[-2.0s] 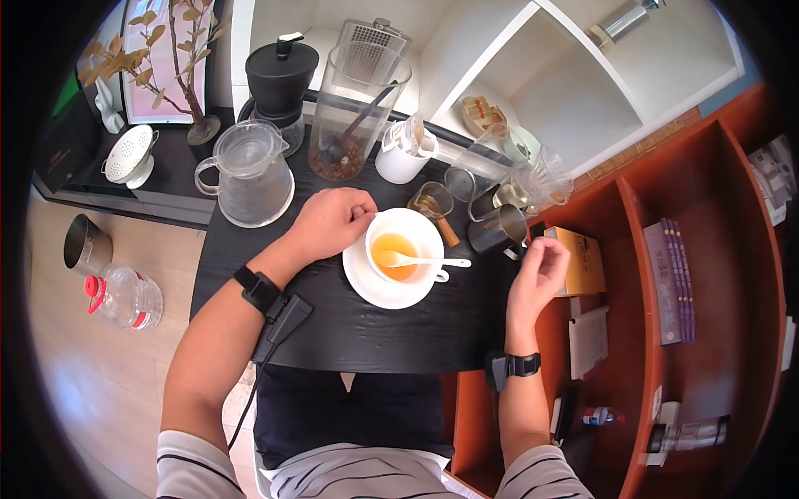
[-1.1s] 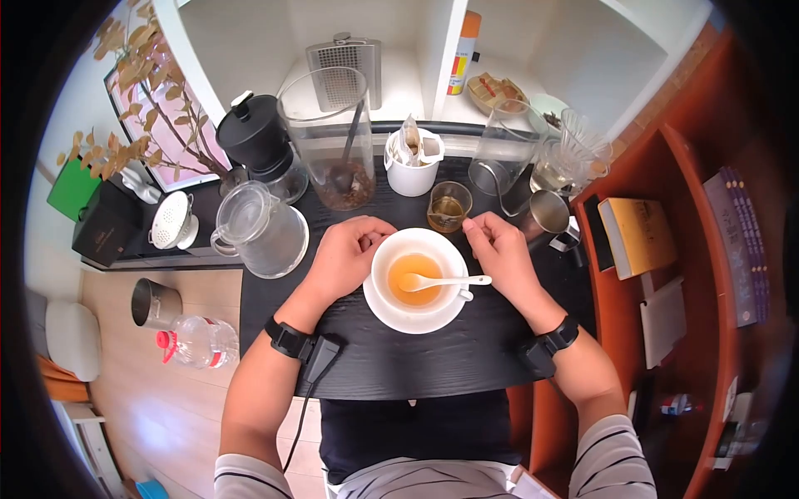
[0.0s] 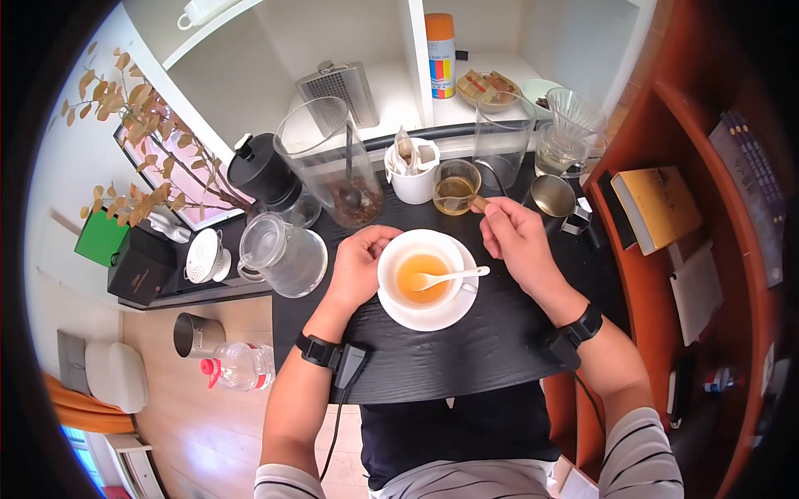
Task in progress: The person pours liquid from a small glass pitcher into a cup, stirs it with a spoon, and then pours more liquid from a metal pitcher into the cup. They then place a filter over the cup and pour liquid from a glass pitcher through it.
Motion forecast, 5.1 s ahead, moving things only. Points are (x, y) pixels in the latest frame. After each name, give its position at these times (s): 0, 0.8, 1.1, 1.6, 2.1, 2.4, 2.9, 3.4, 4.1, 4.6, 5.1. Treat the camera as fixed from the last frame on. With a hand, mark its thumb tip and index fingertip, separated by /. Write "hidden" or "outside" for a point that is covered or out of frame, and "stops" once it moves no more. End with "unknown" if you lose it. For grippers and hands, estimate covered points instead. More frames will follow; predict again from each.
small glass pitcher with wooden handle: (457, 187) (436, 169) (449, 167) (443, 179) (445, 179) (446, 178) (443, 181) (452, 187) (438, 202) (452, 184) (422, 221)
right hand: (487, 207)/(473, 214) (475, 185)/(462, 186) (485, 189)/(476, 185) (484, 200)/(475, 186) (486, 203)/(481, 185) (487, 203)/(482, 184) (484, 206)/(479, 186) (498, 204)/(490, 187) (484, 217)/(478, 198) (496, 205)/(492, 184) (472, 232)/(466, 212)

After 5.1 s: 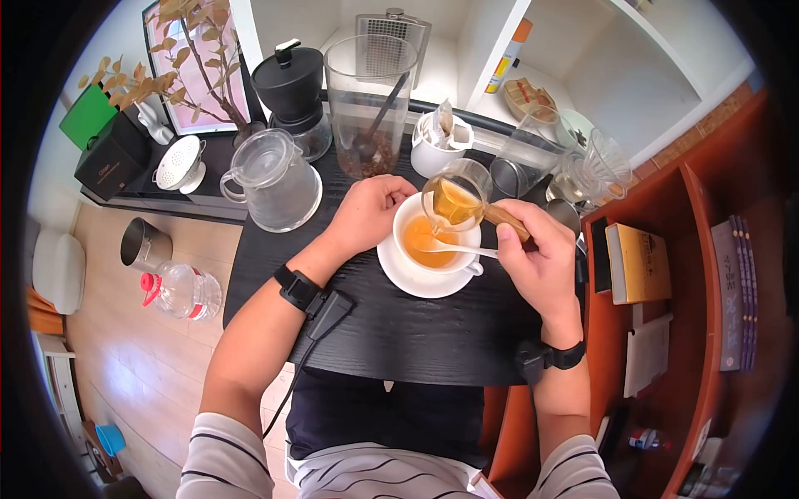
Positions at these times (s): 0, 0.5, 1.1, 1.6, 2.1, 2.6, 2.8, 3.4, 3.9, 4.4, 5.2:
small glass pitcher with wooden handle: (457, 196) (489, 182) (457, 193) (482, 180) (476, 177) (476, 173) (479, 185) (488, 186) (466, 197) stops
left hand: (417, 208)/(414, 201) (415, 209)/(414, 200) (411, 207)/(415, 201) (410, 204)/(412, 201) (410, 205)/(412, 202) (414, 209)/(412, 200) (415, 209)/(415, 197) (412, 214)/(415, 201) (413, 227)/(416, 213) stops
right hand: (497, 224)/(499, 203) (523, 213)/(526, 192) (496, 225)/(497, 203) (519, 218)/(518, 190) (511, 223)/(510, 190) (508, 218)/(506, 188) (514, 216)/(508, 196) (506, 216)/(508, 198) (495, 218)/(489, 213) (482, 225)/(488, 212) (484, 228)/(493, 214)

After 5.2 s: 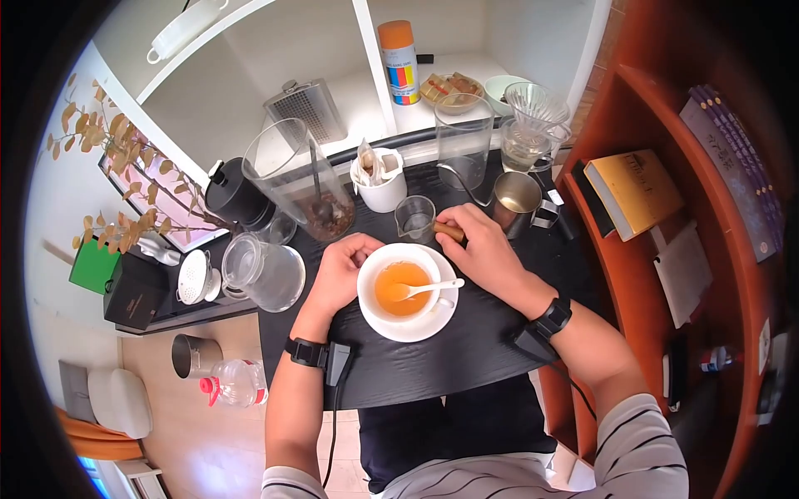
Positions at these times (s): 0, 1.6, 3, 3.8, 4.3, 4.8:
white ceramic spoon: (427, 288) (427, 288) (416, 276) (415, 267) (418, 256) (423, 274)
right hand: (441, 236)/(444, 220) (445, 233)/(449, 217) (434, 252)/(429, 257) (434, 244)/(421, 243) (434, 246)/(421, 244) (438, 237)/(428, 249)

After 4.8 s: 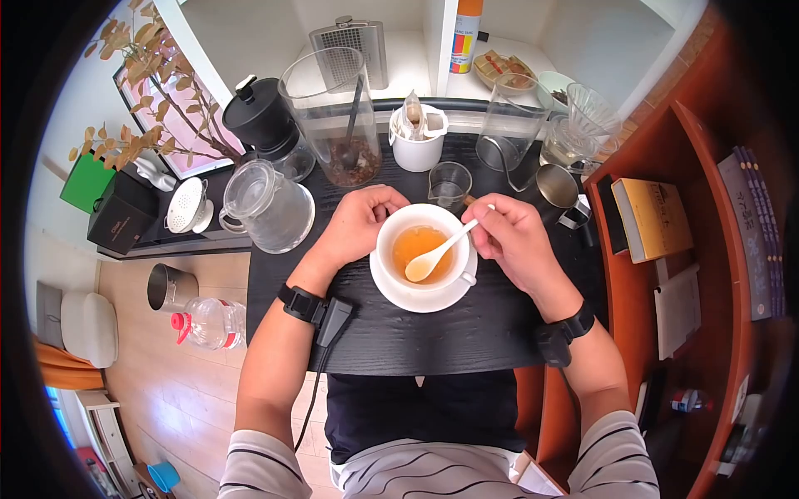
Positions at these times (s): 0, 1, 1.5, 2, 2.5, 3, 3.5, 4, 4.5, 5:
white ceramic spoon: (449, 243) (451, 245) (465, 217) (462, 210) (451, 237) (462, 216) (452, 223) (453, 239) (450, 229) (444, 225)
right hand: (477, 209)/(463, 219) (472, 214)/(461, 225) (507, 185)/(487, 196) (511, 186)/(490, 194) (470, 221)/(458, 224) (501, 190)/(482, 198) (485, 219)/(471, 215) (482, 207)/(465, 219) (471, 223)/(463, 221) (476, 224)/(462, 220)

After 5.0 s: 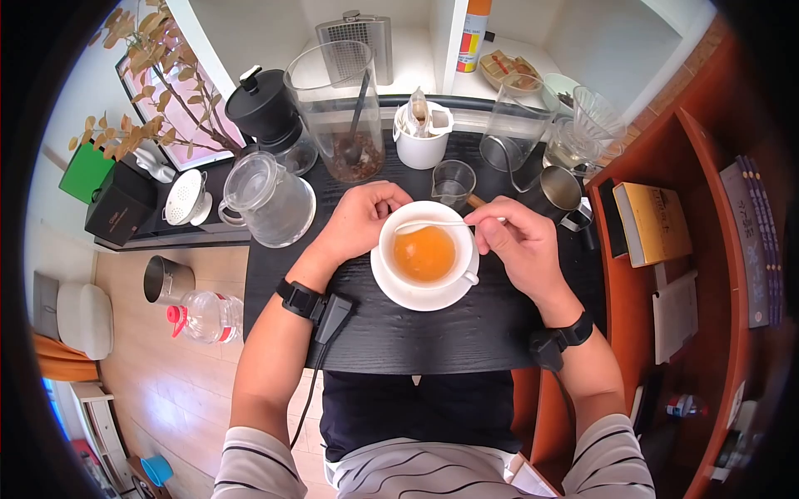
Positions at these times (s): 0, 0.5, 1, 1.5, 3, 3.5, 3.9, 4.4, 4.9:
white ceramic spoon: (448, 223) (454, 247) (459, 218) (456, 247) (467, 221) (451, 246) (453, 248) (447, 227) (444, 248)
right hand: (482, 224)/(467, 219) (477, 221)/(467, 231) (482, 222)/(472, 211) (482, 216)/(469, 226) (506, 211)/(487, 212) (479, 211)/(464, 224) (493, 207)/(474, 223) (477, 227)/(464, 218) (480, 209)/(463, 225)

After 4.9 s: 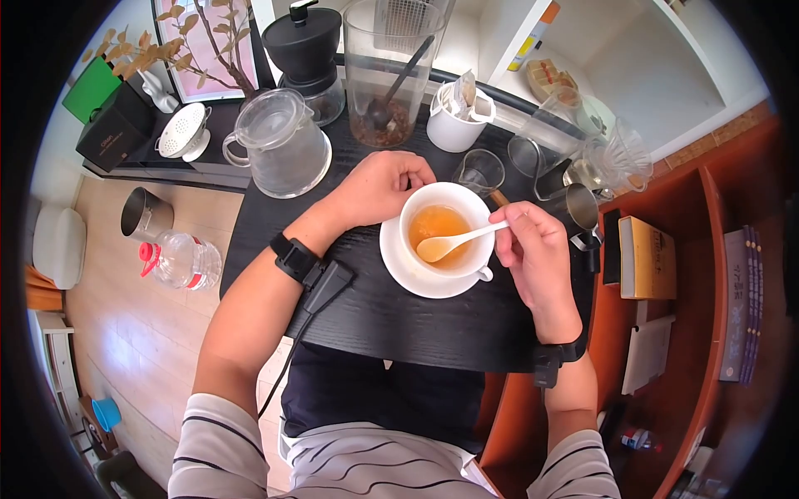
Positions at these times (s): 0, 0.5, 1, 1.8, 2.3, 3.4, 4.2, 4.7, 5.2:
white ceramic spoon: (466, 237) (496, 237) (477, 220) (517, 212) (480, 221) (484, 210) (512, 271) (503, 271) (505, 275)
right hand: (512, 207)/(490, 218) (547, 205)/(522, 218) (509, 215)/(491, 218) (576, 196)/(546, 208) (510, 215)/(496, 216) (542, 217)/(525, 209) (531, 282)/(530, 270) (520, 282)/(522, 269) (512, 206)/(521, 194)

